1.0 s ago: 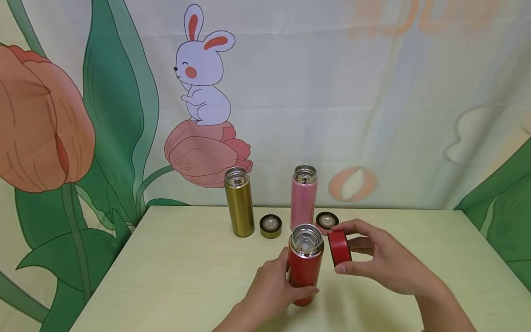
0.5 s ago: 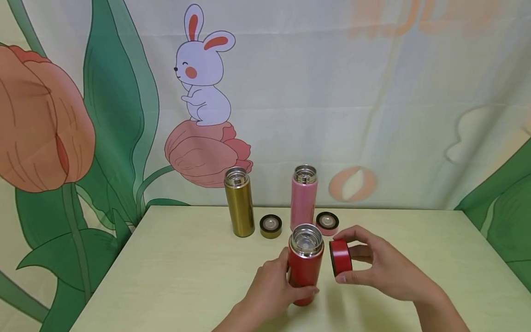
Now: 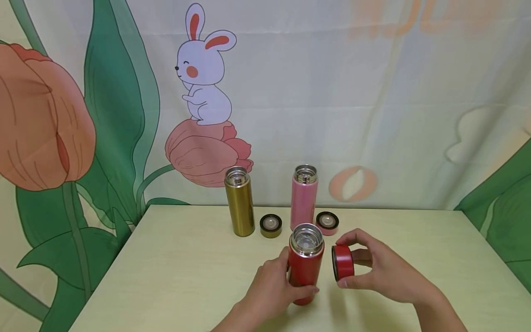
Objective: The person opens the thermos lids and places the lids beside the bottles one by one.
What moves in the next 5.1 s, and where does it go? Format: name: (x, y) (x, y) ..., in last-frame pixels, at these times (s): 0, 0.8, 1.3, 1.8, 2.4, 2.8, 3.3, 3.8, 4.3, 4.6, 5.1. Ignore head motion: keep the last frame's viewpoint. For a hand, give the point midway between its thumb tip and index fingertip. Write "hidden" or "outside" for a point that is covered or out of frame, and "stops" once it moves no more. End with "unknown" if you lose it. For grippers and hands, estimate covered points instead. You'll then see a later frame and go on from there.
red thermos bottle: (304, 265) (305, 265) (305, 265) (305, 265) (305, 265) (304, 265) (304, 265) (304, 259) (305, 244) (304, 235) (304, 229)
red thermos lid: (343, 263) (343, 270) (345, 274) (346, 274) (345, 276) (345, 277) (348, 276) (346, 272) (344, 257) (341, 251) (337, 247)
left hand: (301, 258) (300, 258) (300, 258) (300, 257) (301, 258) (300, 258) (299, 261) (299, 255) (300, 240) (299, 234) (299, 228)
right hand: (324, 252) (323, 256) (323, 259) (324, 262) (325, 266) (327, 268) (330, 268) (328, 262) (326, 247) (324, 241) (320, 238)

